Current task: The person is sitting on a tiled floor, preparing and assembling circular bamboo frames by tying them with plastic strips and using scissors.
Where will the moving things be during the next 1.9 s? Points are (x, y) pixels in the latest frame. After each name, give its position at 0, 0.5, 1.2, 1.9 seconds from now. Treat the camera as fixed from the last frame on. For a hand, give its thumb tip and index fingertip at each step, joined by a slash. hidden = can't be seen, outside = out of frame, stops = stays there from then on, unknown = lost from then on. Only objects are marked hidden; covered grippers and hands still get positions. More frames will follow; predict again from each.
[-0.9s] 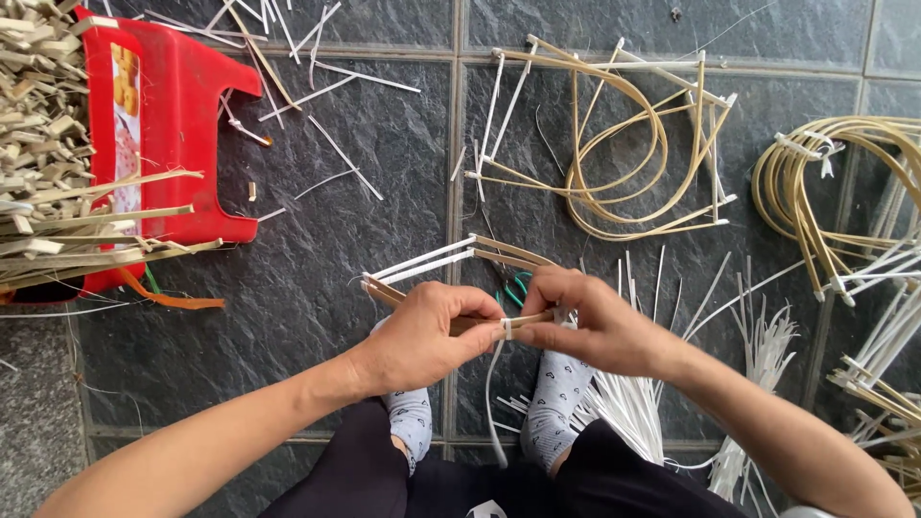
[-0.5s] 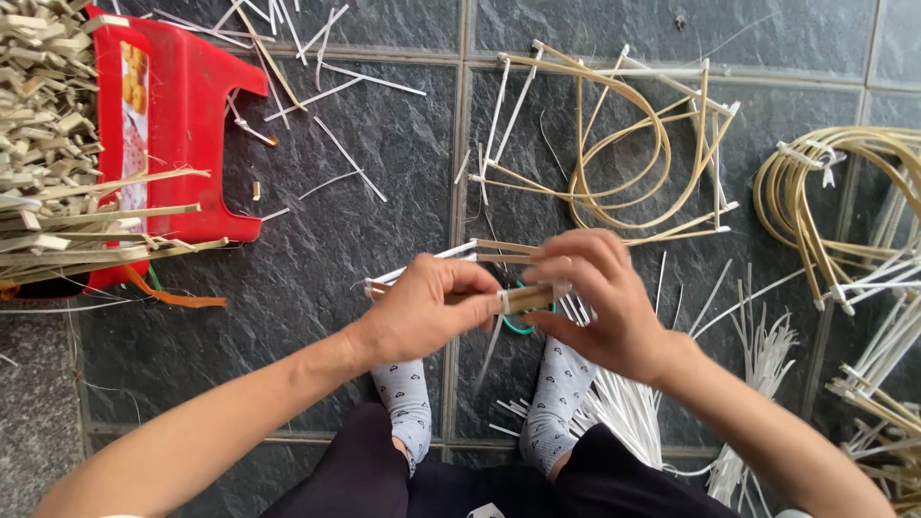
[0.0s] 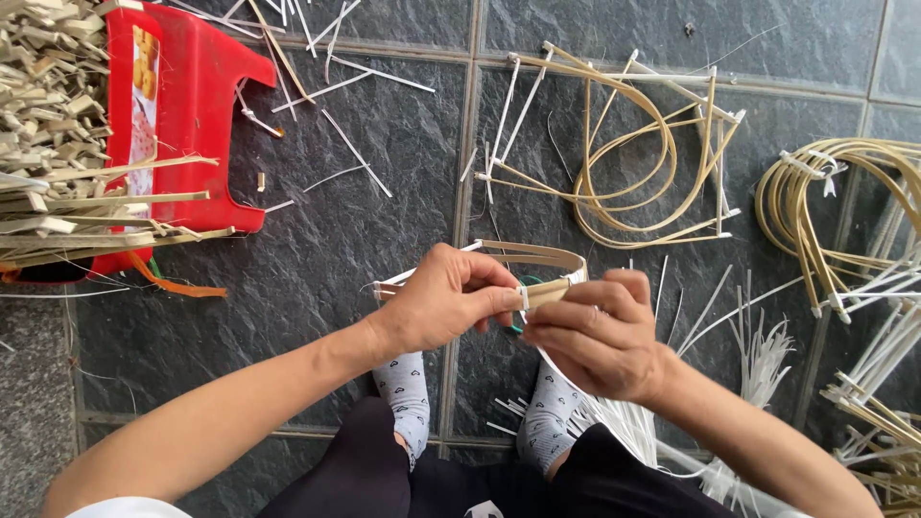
curved bamboo frame with white struts: (541, 292) (509, 319) (530, 299) (506, 318)
white plastic tying strip: (561, 374) (556, 388) (515, 393) (527, 313)
left hand: (518, 295)/(523, 300) (519, 325)/(525, 330) (513, 303)/(511, 311) (513, 325)/(516, 327)
right hand: (524, 337)/(527, 329) (529, 292)/(531, 290) (531, 292)/(536, 283) (522, 288)/(533, 290)

